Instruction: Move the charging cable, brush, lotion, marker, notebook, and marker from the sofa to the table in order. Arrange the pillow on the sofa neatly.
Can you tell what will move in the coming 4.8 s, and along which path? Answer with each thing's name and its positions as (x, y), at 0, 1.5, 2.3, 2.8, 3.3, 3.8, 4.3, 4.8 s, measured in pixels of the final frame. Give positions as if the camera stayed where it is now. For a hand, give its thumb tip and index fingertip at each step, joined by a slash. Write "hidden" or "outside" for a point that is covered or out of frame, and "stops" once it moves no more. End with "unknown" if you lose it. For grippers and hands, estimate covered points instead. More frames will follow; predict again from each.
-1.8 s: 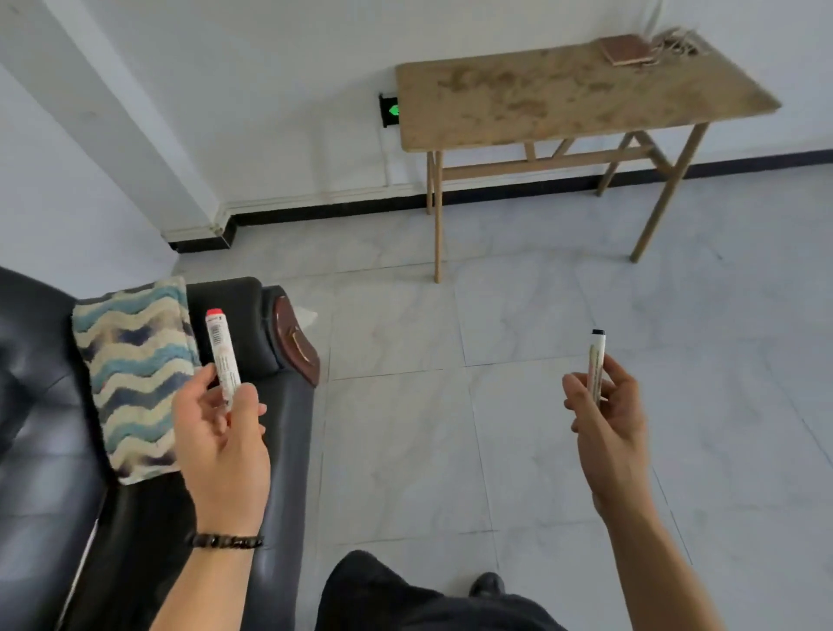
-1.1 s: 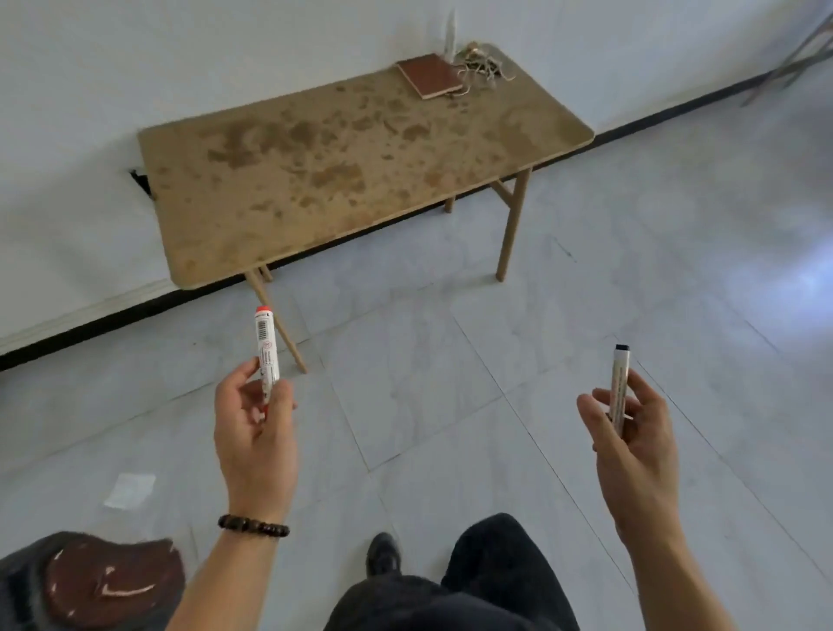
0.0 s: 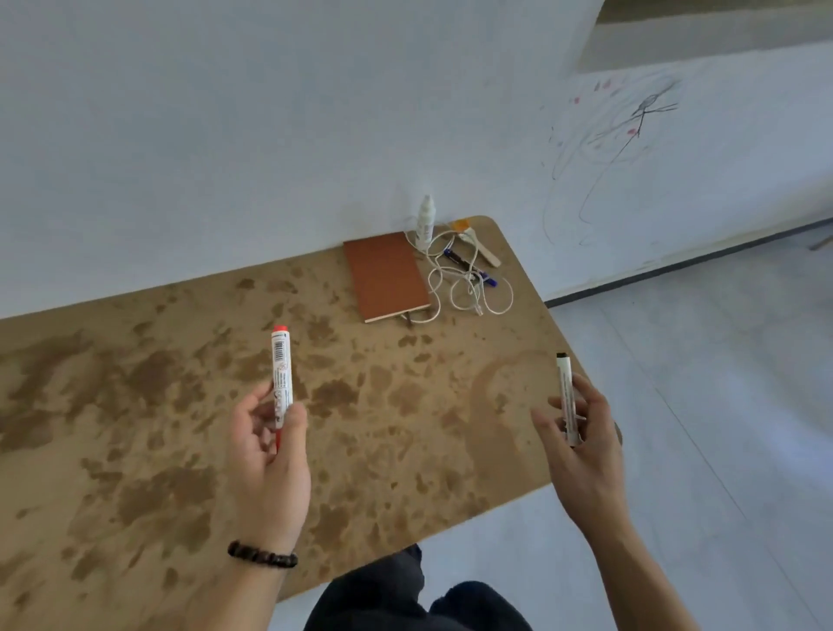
white marker with red cap: (282, 383) (428, 280) (428, 280) hidden hidden hidden hidden hidden
white marker with black cap: (568, 401) (436, 265) (436, 265) hidden hidden hidden hidden hidden
left hand: (300, 403)/(281, 381) (411, 285)/(383, 278) outside unknown
right hand: (537, 408)/(565, 375) (476, 263)/(475, 249) outside/(382, 587) outside unknown

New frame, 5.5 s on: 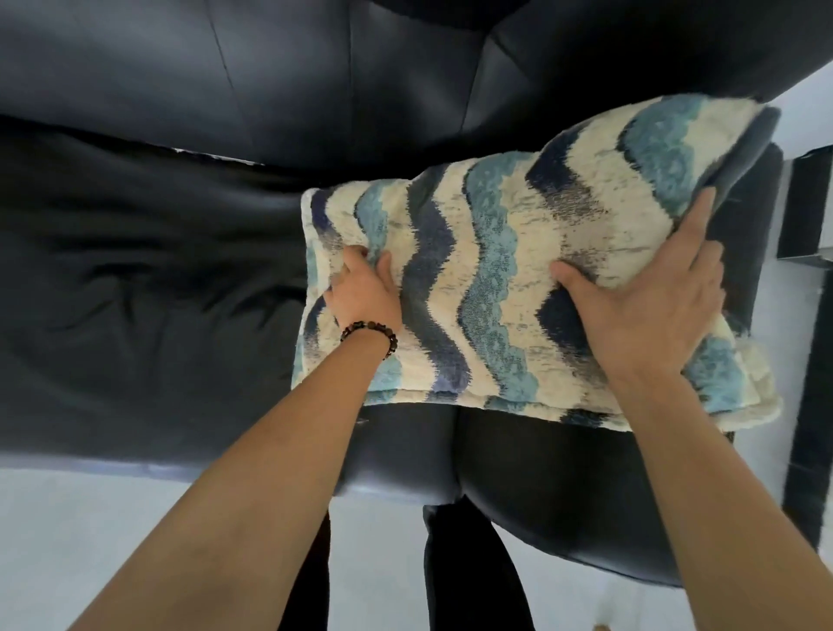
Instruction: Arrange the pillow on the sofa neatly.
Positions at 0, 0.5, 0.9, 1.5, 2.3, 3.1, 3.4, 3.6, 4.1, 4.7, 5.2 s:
blue and cream wavy-striped pillow: (508, 280) (246, 234) (156, 125) (167, 134) (178, 157) stops
left hand: (384, 251)/(362, 256) (46, 192)/(75, 194) outside outside/(4, 148) outside unknown
right hand: (558, 260)/(708, 197) (379, 230)/(451, 224) (306, 198)/(358, 210) (317, 211)/(346, 219) (223, 344)/(265, 295) unknown

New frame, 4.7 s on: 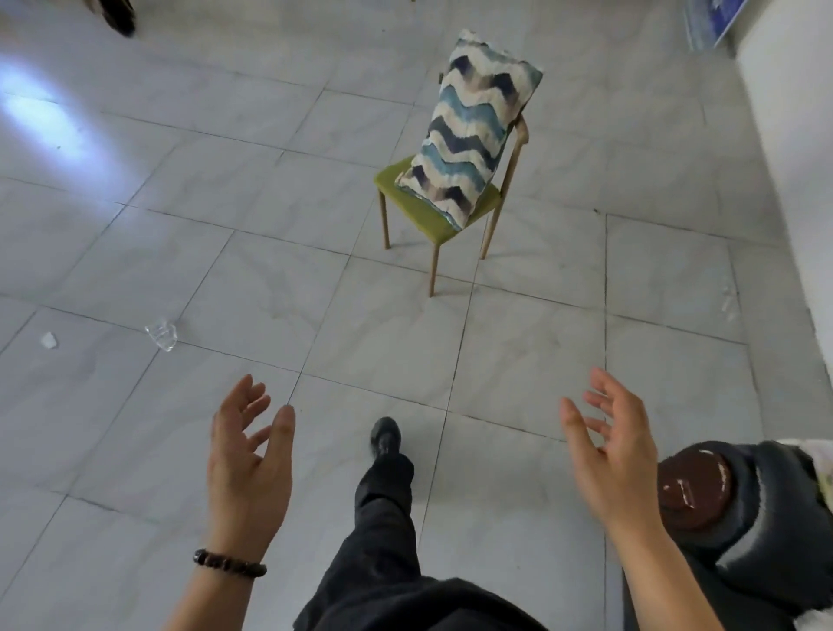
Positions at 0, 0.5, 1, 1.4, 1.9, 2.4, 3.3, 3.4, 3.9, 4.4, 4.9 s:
blue and cream wavy-striped pillow: (466, 133) (466, 133) (466, 133) (474, 132) (477, 103) (546, 55) (707, 452) (719, 501) outside outside outside
left hand: (282, 407)/(250, 373) (376, 86)/(361, 64) (438, 37)/(430, 28) (458, 73)/(438, 72) (464, 10)/(453, 28) outside (758, 225)/(760, 226) (832, 268)/outside outside outside outside
right hand: (567, 405)/(590, 368) (543, 130)/(569, 121) (532, 69)/(548, 65) (502, 86)/(529, 93) (516, 27)/(543, 33) outside/(557, 26) (620, 335)/(628, 376) (652, 399)/(670, 450) outside outside outside

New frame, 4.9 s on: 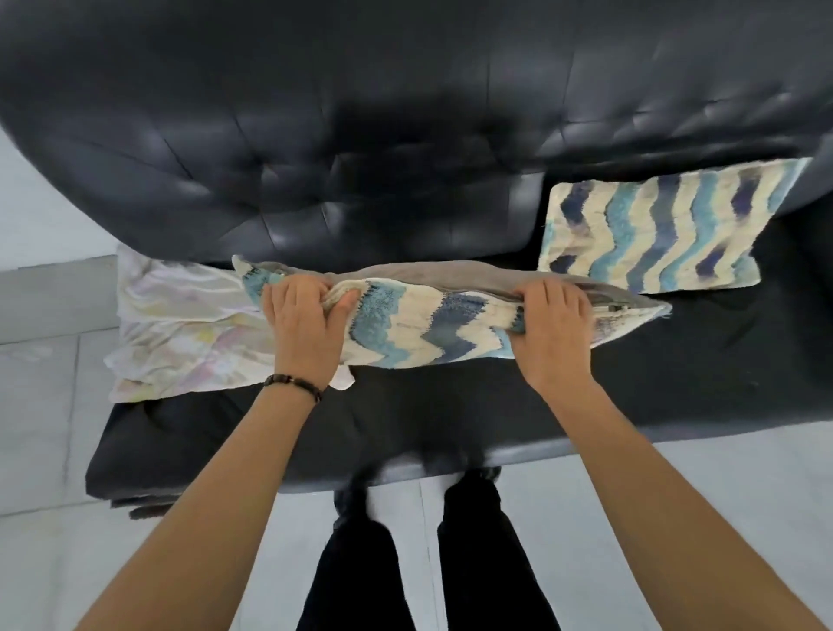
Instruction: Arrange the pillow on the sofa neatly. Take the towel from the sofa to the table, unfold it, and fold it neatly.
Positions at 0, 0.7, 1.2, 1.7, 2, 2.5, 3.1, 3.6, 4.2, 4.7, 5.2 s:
blue and cream wavy-striped pillow: (442, 319) (444, 237) (436, 243) (432, 250) (453, 246) (463, 233) stops
white towel with pastel stripes: (189, 325) (189, 325) (189, 325) (189, 325) (189, 325) (189, 325) (211, 358) (265, 374) (342, 363) outside hidden
left hand: (347, 289)/(326, 304) (370, 262)/(346, 243) (367, 280)/(320, 262) (368, 283)/(329, 261) (359, 281)/(347, 253) (178, 371)/(146, 350) (243, 428)/(218, 416) (214, 407)/(213, 388) outside unknown
right hand: (510, 341)/(526, 304) (469, 268)/(495, 230) (474, 276)/(525, 247) (463, 270)/(496, 238) (431, 268)/(443, 229) (240, 344)/(250, 303) (284, 407)/(292, 396) (342, 375)/(360, 352) (511, 516)/(516, 505) unknown

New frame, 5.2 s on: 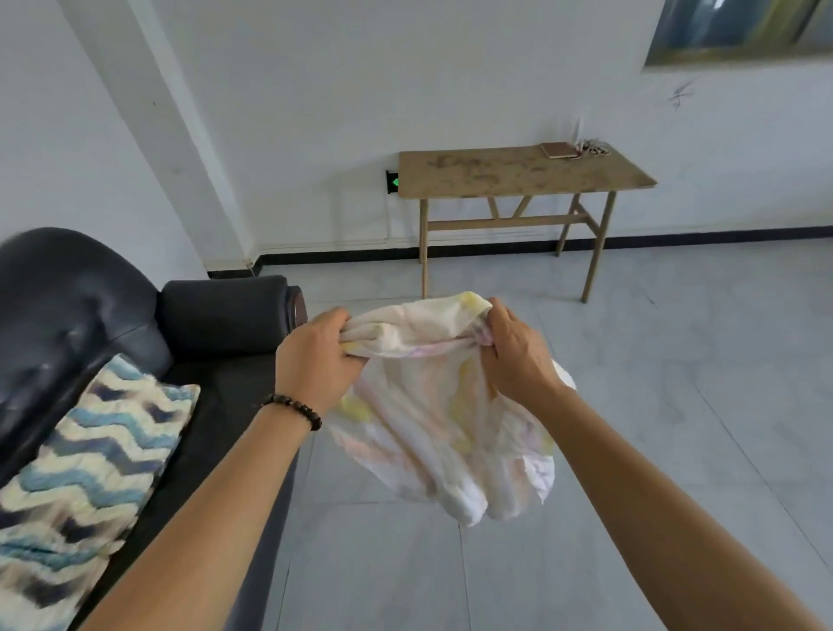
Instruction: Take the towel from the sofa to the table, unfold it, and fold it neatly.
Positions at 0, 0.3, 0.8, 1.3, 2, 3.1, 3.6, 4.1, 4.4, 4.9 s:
white towel with pastel stripes: (436, 403) (442, 335) (457, 230) (504, 153) (458, 124) (470, 152) (468, 150) (476, 142) (475, 136) (460, 136)
left hand: (367, 344)/(346, 344) (395, 257)/(379, 255) (459, 158)/(446, 146) (484, 113)/(482, 118) (433, 23)/(422, 41) (465, 110)/(463, 108) (440, 95)/(436, 97) (433, 98)/(423, 106) (417, 73)/(410, 78) (407, 72)/(405, 67)
right hand: (488, 328)/(486, 323) (489, 247)/(486, 251) (504, 140)/(510, 148) (525, 71)/(526, 75) (503, 74)/(505, 69) (494, 135)/(494, 135) (529, 119)/(526, 121) (541, 66)/(544, 63) (535, 69)/(540, 67) (525, 59)/(530, 49)

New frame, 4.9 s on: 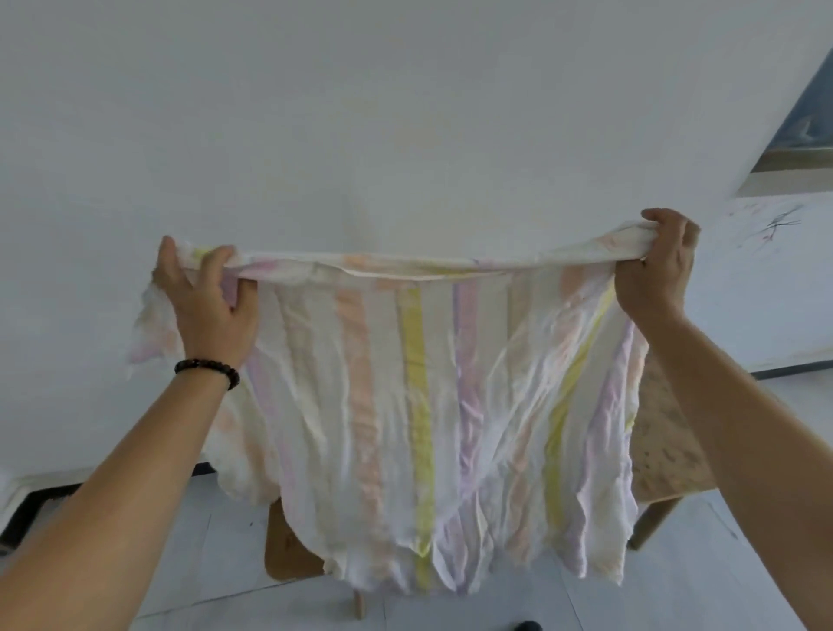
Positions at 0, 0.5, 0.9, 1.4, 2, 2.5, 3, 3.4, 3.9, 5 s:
white towel with pastel stripes: (429, 410) (453, 356) (444, 364) (448, 371) (444, 398) (435, 400) (424, 386) (423, 386) (419, 400) (507, 381)
left hand: (247, 280)/(239, 259) (298, 257)/(299, 272) (327, 293)/(325, 304) (384, 344)/(358, 331) (387, 380)/(354, 372) (326, 343)/(314, 339) (331, 346)/(310, 336) (327, 355)/(304, 360) (324, 331)/(301, 324) (519, 350)/(498, 336)
right hand: (636, 259)/(645, 221) (520, 235)/(535, 224) (499, 274)/(507, 279) (471, 316)/(485, 303) (464, 352)/(477, 332) (411, 340)/(417, 328) (409, 334)/(415, 320) (409, 336)/(422, 318) (408, 335)/(420, 318) (569, 321)/(577, 326)

